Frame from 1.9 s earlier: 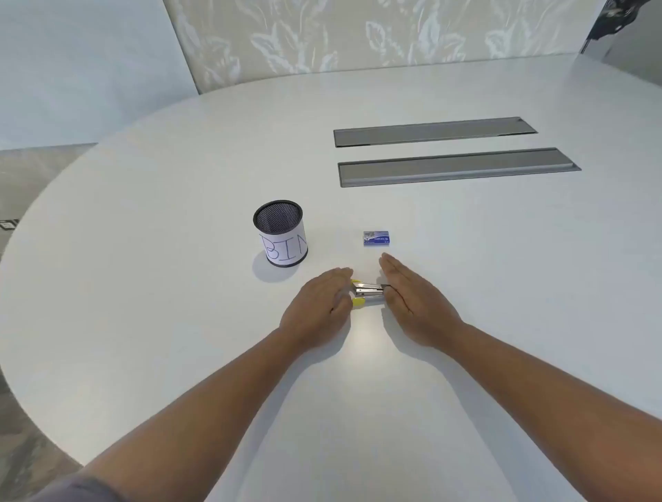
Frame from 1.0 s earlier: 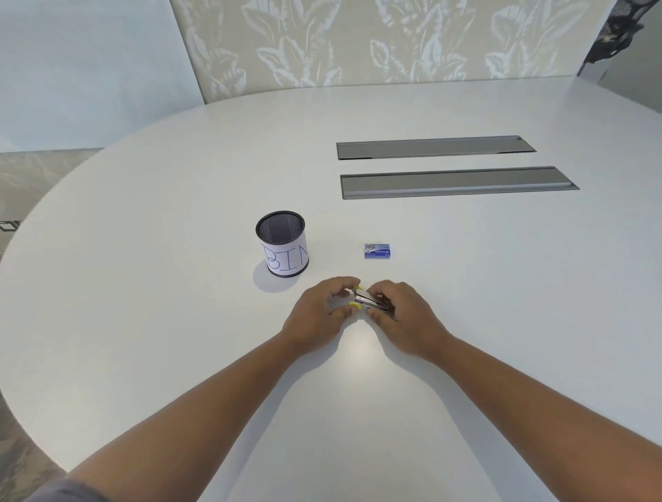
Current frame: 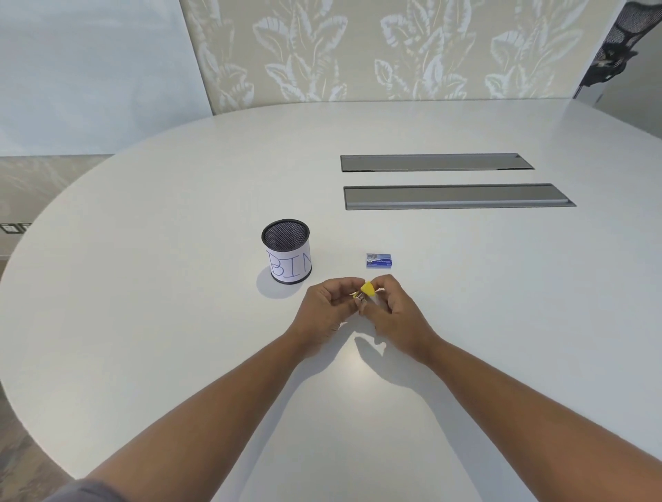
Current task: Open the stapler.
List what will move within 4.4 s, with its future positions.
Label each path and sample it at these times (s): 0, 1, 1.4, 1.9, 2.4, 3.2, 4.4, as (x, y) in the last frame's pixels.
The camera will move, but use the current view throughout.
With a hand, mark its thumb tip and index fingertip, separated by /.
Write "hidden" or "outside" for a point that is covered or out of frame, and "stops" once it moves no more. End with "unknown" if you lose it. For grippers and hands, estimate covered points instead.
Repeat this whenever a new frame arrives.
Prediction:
yellow and silver stapler: (369, 295) (367, 302) (365, 306) (367, 306) (367, 306) (370, 302) (384, 309)
left hand: (362, 303)/(364, 286) (358, 302)/(362, 311) (360, 310)/(364, 317) (361, 309)/(364, 315) (361, 308)/(364, 317) (363, 301)/(362, 315) (404, 344)/(377, 296)
right hand: (361, 302)/(366, 295) (355, 308)/(360, 286) (356, 311)/(359, 307) (356, 311)/(358, 303) (358, 310)/(358, 302) (358, 306)/(361, 300) (381, 273)/(366, 295)

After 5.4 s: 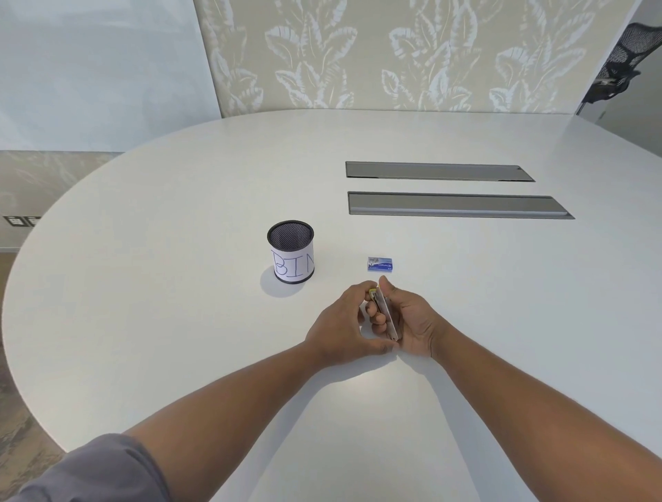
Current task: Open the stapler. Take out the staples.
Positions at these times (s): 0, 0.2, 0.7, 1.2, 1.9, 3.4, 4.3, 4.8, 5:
yellow and silver stapler: (385, 313) (385, 314) (387, 311) (386, 312) (368, 316) (370, 301) (359, 321) stops
left hand: (395, 348)/(383, 290) (394, 346)/(384, 293) (376, 314)/(376, 290) (369, 309)/(364, 302) (371, 294)/(372, 296) (360, 291)/(366, 289) (343, 278)/(352, 276) (352, 289)/(348, 301) (354, 293)/(355, 304)
right hand: (376, 277)/(365, 301) (375, 276)/(365, 300) (374, 303)/(361, 304) (376, 294)/(374, 296) (376, 292)/(379, 296) (371, 304)/(380, 302) (364, 342)/(356, 309) (363, 337)/(364, 300) (362, 336)/(367, 297)

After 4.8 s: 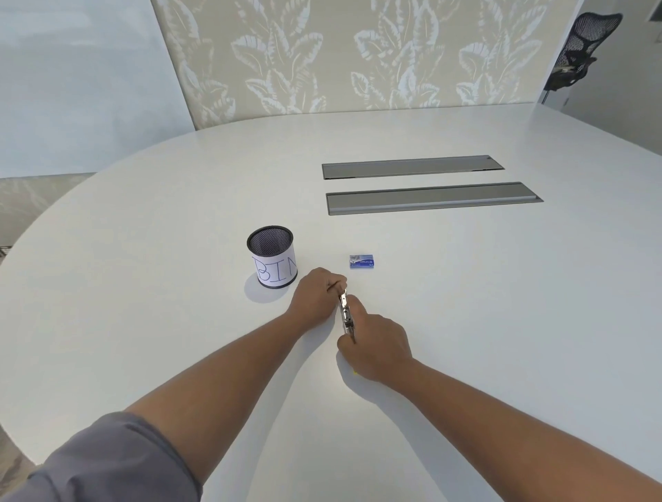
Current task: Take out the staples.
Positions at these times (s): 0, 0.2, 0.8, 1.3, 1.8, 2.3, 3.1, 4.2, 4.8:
yellow and silver stapler: (348, 319) (347, 321) (351, 335) (353, 333) (356, 333) stops
left hand: (336, 288)/(332, 299) (337, 291)/(339, 302) (336, 292)/(346, 286) (335, 293)/(347, 290) (336, 293)/(345, 289) (337, 293)/(345, 289) (338, 298)/(344, 291) (335, 299)/(345, 300) (346, 302)/(345, 303)
right hand: (349, 333)/(348, 297) (349, 332)/(351, 293) (345, 316)/(342, 286) (343, 314)/(343, 291) (349, 317)/(351, 301) (347, 319)/(350, 315) (349, 319)/(353, 314) (347, 318)/(351, 310) (348, 320)/(357, 310)

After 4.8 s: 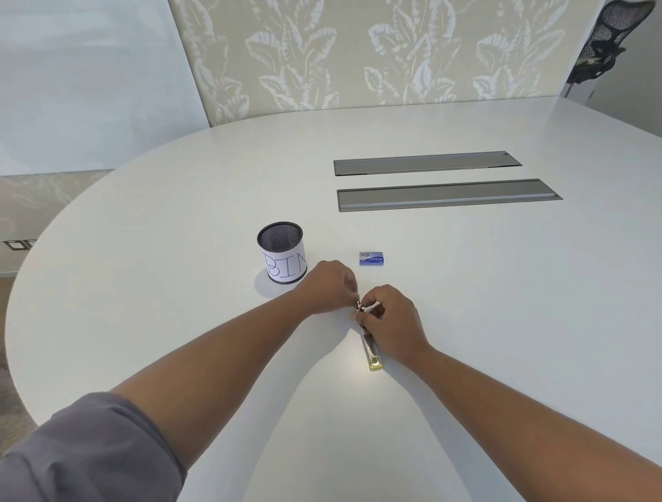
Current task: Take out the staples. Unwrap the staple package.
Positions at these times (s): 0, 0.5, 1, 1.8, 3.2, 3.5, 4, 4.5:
small piece of metal staples: hidden hidden hidden (347, 280) (298, 226) hidden hidden hidden
left hand: (355, 299)/(353, 300) (352, 300)/(347, 297) (352, 300)/(349, 298) (344, 285)/(344, 281) (330, 300)/(333, 301) (331, 297)/(333, 299) (334, 299)/(350, 280) (347, 286)/(354, 280)
right hand: (356, 317)/(365, 307) (354, 315)/(366, 310) (354, 314)/(363, 311) (344, 288)/(342, 278) (296, 231)/(294, 229) (332, 255)/(331, 254) (360, 309)/(357, 303) (362, 310)/(356, 299)

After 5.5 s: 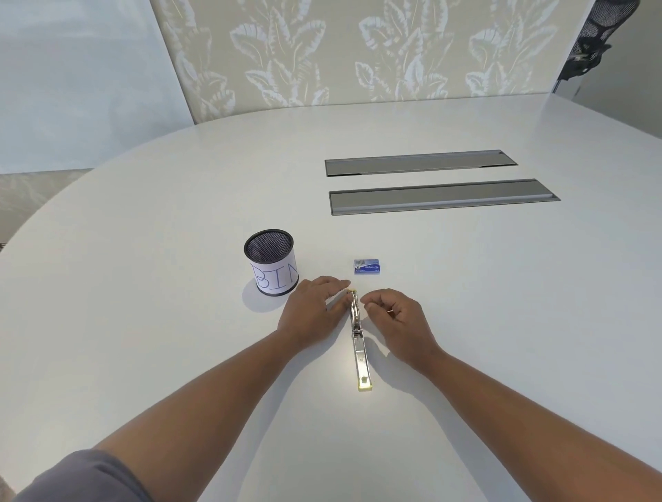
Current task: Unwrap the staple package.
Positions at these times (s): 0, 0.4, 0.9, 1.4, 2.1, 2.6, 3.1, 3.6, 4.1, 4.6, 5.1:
short silver staple strip: hidden hidden hidden hidden hidden hidden hidden hidden (379, 254) (372, 287) (373, 291)
left hand: (350, 295)/(350, 282) (356, 273)/(351, 253) (371, 273)/(368, 260) (365, 272)/(362, 262) stops
right hand: (372, 309)/(361, 307) (384, 278)/(381, 263) (376, 270)/(375, 255) (373, 270)/(372, 259) (383, 270)/(377, 262) (378, 265)/(373, 264) (375, 265)/(376, 263) (377, 263)/(378, 261) (380, 258)/(380, 253) (377, 285)/(372, 284) (386, 272)/(384, 262)

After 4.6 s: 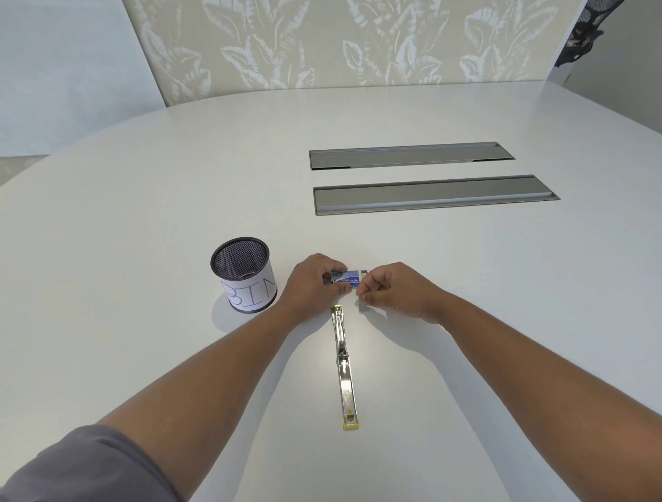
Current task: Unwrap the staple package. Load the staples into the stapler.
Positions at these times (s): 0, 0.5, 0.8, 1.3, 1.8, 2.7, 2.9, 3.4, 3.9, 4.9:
left hand: (348, 285)/(345, 270) (347, 286)/(346, 271) (347, 285)/(346, 271) (346, 286)/(345, 272) (349, 285)/(348, 273) (349, 290)/(344, 266) (343, 290)/(339, 268) (325, 312)/(330, 294) (324, 316)/(328, 304) (333, 316)/(333, 313)
right hand: (365, 300)/(359, 299) (375, 284)/(373, 272) (372, 284)/(367, 278) (371, 283)/(364, 283) (365, 282)/(361, 276) (369, 281)/(371, 276) (372, 289)/(369, 285) (367, 317)/(362, 312) (350, 320)/(353, 309) (337, 352)/(345, 345)

